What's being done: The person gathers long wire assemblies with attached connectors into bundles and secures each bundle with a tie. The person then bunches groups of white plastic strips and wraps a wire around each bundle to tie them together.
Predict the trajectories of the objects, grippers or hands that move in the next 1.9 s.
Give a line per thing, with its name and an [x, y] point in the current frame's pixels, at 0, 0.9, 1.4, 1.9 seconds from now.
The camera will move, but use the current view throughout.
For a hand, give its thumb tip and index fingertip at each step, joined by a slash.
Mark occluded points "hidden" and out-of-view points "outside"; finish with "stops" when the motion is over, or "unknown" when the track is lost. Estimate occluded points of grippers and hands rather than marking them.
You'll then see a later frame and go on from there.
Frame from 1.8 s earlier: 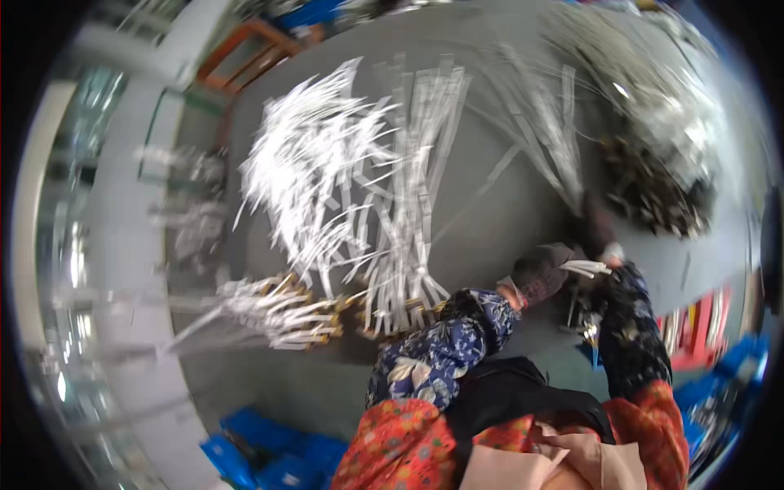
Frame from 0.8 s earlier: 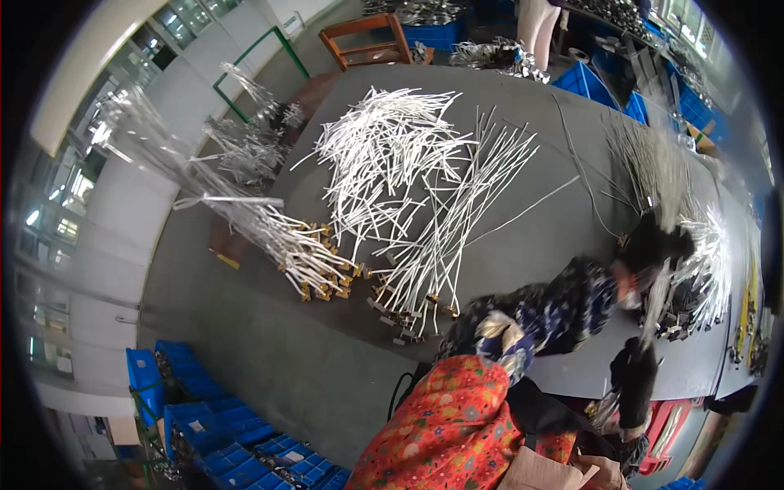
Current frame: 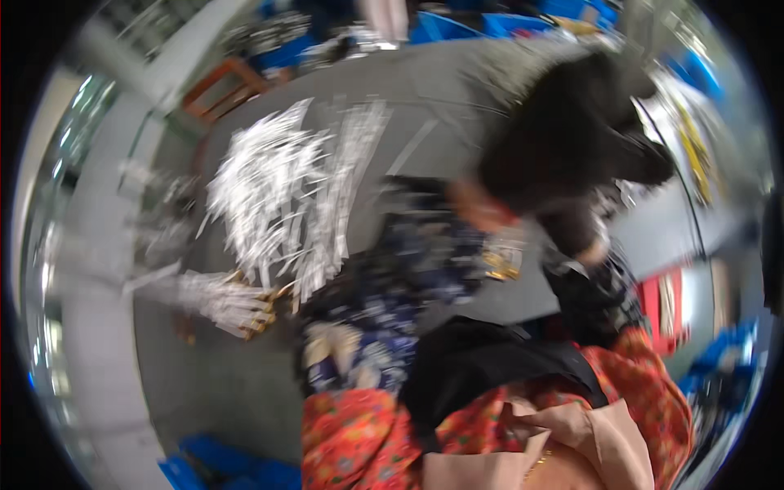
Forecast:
wire bundle with brass connectors: [588, 159] [522, 123] [530, 127] [483, 124]
left hand: [570, 141]/[546, 105] [572, 124]/[566, 118] [580, 132]/[576, 143] [489, 87]/[507, 95]
right hand: [524, 200]/[523, 156] [640, 40]/[652, 13] unknown

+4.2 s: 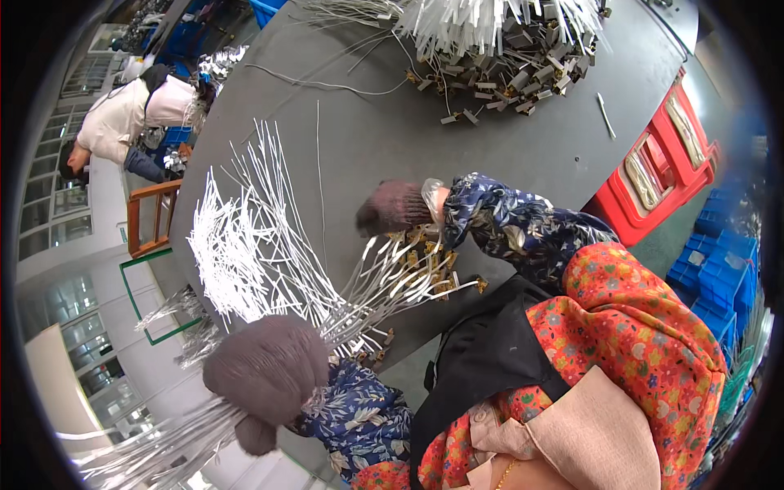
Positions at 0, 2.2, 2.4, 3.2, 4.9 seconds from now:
wire bundle with brass connectors: [288, 367] [221, 237] [258, 252] [264, 289] [385, 220]
white plastic tie strip: hidden hidden hidden [495, 81] [255, 242]
left hand: [258, 434]/[288, 409] [136, 260]/[175, 215] [195, 281]/[227, 195] [229, 319]/[253, 245] [427, 253]/[394, 219]
right hand: [380, 223]/[377, 219] [468, 234]/[458, 221] [451, 234]/[450, 217] [496, 140]/[491, 142] [316, 270]/[291, 252]

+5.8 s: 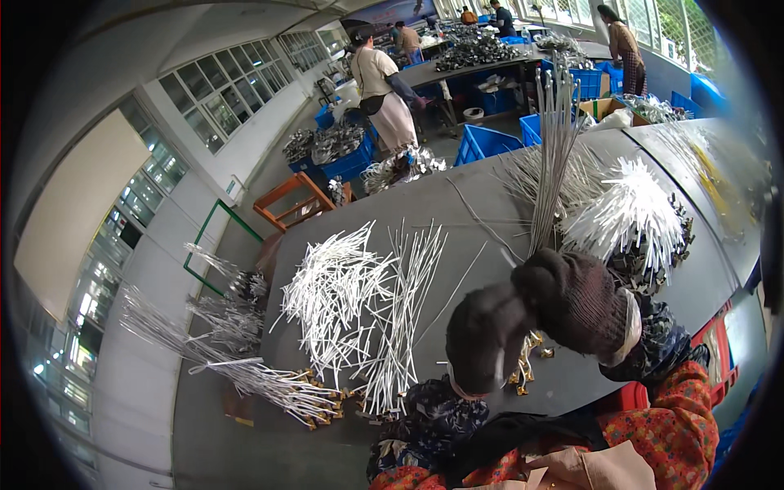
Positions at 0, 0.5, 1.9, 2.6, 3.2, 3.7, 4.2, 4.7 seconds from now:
wire bundle with brass connectors: [539, 263] [524, 263] [538, 249] [504, 273] [513, 254] [521, 249] [474, 290] [176, 453]
white plastic tie strip: [512, 300] [540, 315] [531, 263] [516, 298] [541, 291] [534, 265] [490, 294] [187, 440]
left hand: [529, 311]/[509, 283] [523, 318]/[517, 299] [479, 280]/[477, 274] [504, 315]/[503, 299] [497, 271]/[487, 244] [481, 248]/[472, 242] [470, 288]/[480, 289] [159, 450]/[167, 439]
right hand: [527, 307]/[527, 280] [530, 311]/[531, 291] [543, 296]/[543, 272] [504, 290]/[510, 278] [520, 262]/[516, 255] [562, 284]/[559, 269] [514, 341]/[508, 308] [484, 354]/[482, 351]

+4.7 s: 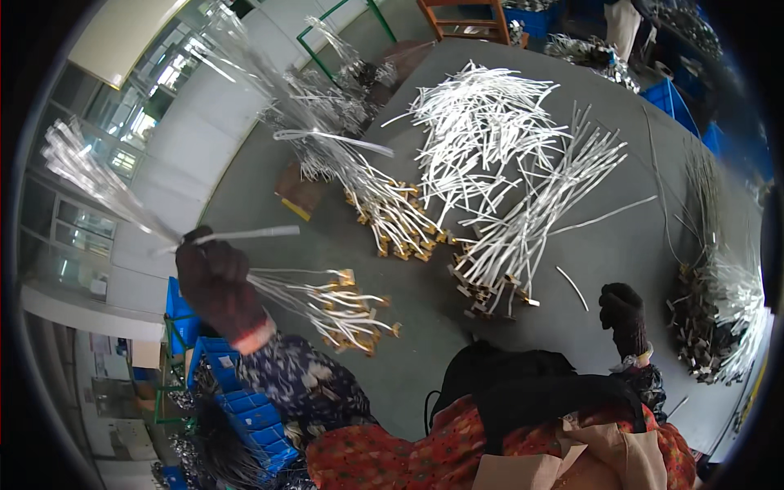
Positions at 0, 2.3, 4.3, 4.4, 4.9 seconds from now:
wire bundle with brass connectors: [208, 257] [414, 145] stops
wire bundle with brass connectors: [539, 214] [577, 263] [598, 233] [593, 220] [633, 257]
single thin wire: [600, 218] [600, 218] [636, 179] [616, 161] [615, 220]
left hand: [184, 246]/[202, 229] [551, 289]/[542, 277] [617, 262]/[604, 263] [599, 243]/[588, 243] [568, 261]/[565, 253]
right hand: [609, 298]/[605, 292] [554, 274]/[554, 269] [602, 234]/[596, 238] [585, 201]/[580, 206] [624, 256]/[629, 238]

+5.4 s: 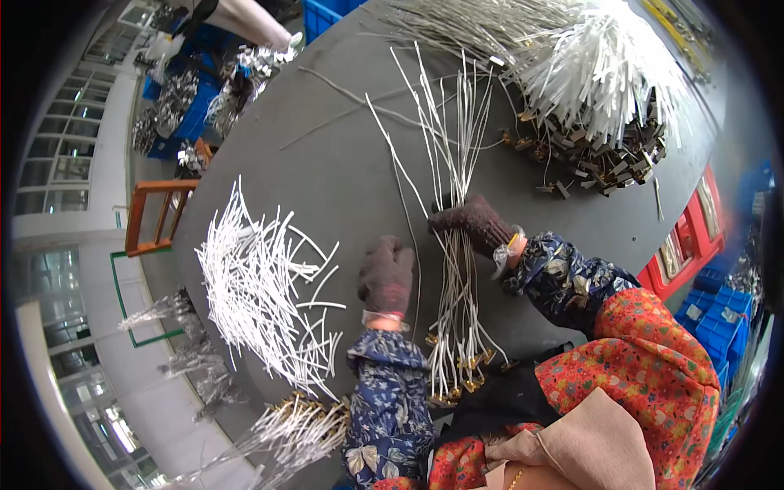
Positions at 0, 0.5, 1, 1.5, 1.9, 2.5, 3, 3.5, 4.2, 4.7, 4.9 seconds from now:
wire bundle with brass connectors: [456, 220] [445, 221] [480, 321] [559, 269] [573, 381] [360, 412] [429, 453] [318, 418] [302, 404] [416, 449] [435, 449]
short white plastic sleeve: [456, 363] [456, 363] [456, 363] [397, 270] hidden hidden hidden hidden hidden hidden hidden
left hand: [403, 252]/[388, 247] [374, 173]/[366, 175] [289, 297]/[289, 286] [371, 291]/[367, 295] [359, 406]/[278, 306] outside/[410, 458] [405, 465]/[422, 384] [294, 472]/[305, 420] outside/[310, 438] [361, 489]/[380, 414] [411, 444]/[412, 415]
right hand: [436, 227]/[429, 217] [428, 235]/[423, 224] [474, 307]/[437, 317] [498, 282]/[492, 260] [478, 413]/[459, 365] [402, 380]/[342, 352] [494, 263]/[487, 251] [451, 259]/[451, 239] [479, 322]/[462, 308] [515, 292]/[507, 277] [526, 288]/[519, 277]

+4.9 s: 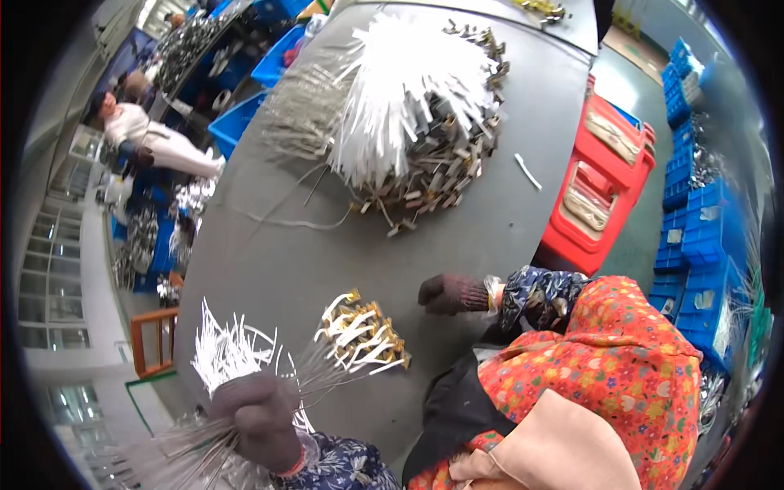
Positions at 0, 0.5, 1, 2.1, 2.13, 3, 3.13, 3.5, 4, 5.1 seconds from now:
wire bundle with brass connectors: [263, 410] [272, 403] [255, 399] [266, 389] [278, 372] [252, 406] [274, 399] [274, 408] [270, 383] [247, 409]
white plastic tie strip: hidden [430, 118] [266, 272] [226, 390] [245, 369] [227, 383] [245, 373] [214, 391] [252, 409] [322, 428]
left hand: [231, 392]/[247, 387] [274, 411]/[281, 387] [259, 402]/[274, 365] [252, 401]/[274, 365] [266, 394]/[290, 362] [236, 412]/[255, 391] [238, 394]/[250, 366] [248, 415]/[283, 396] [286, 361]/[287, 350] [290, 411]/[264, 416]
right hand: [429, 306]/[424, 300] [436, 120]/[435, 126] [306, 312]/[303, 306] [293, 401]/[283, 397] [280, 380]/[270, 377] [328, 375]/[322, 349] [286, 406]/[267, 375] [236, 400]/[228, 391] [302, 425]/[270, 422] [270, 414]/[239, 432]

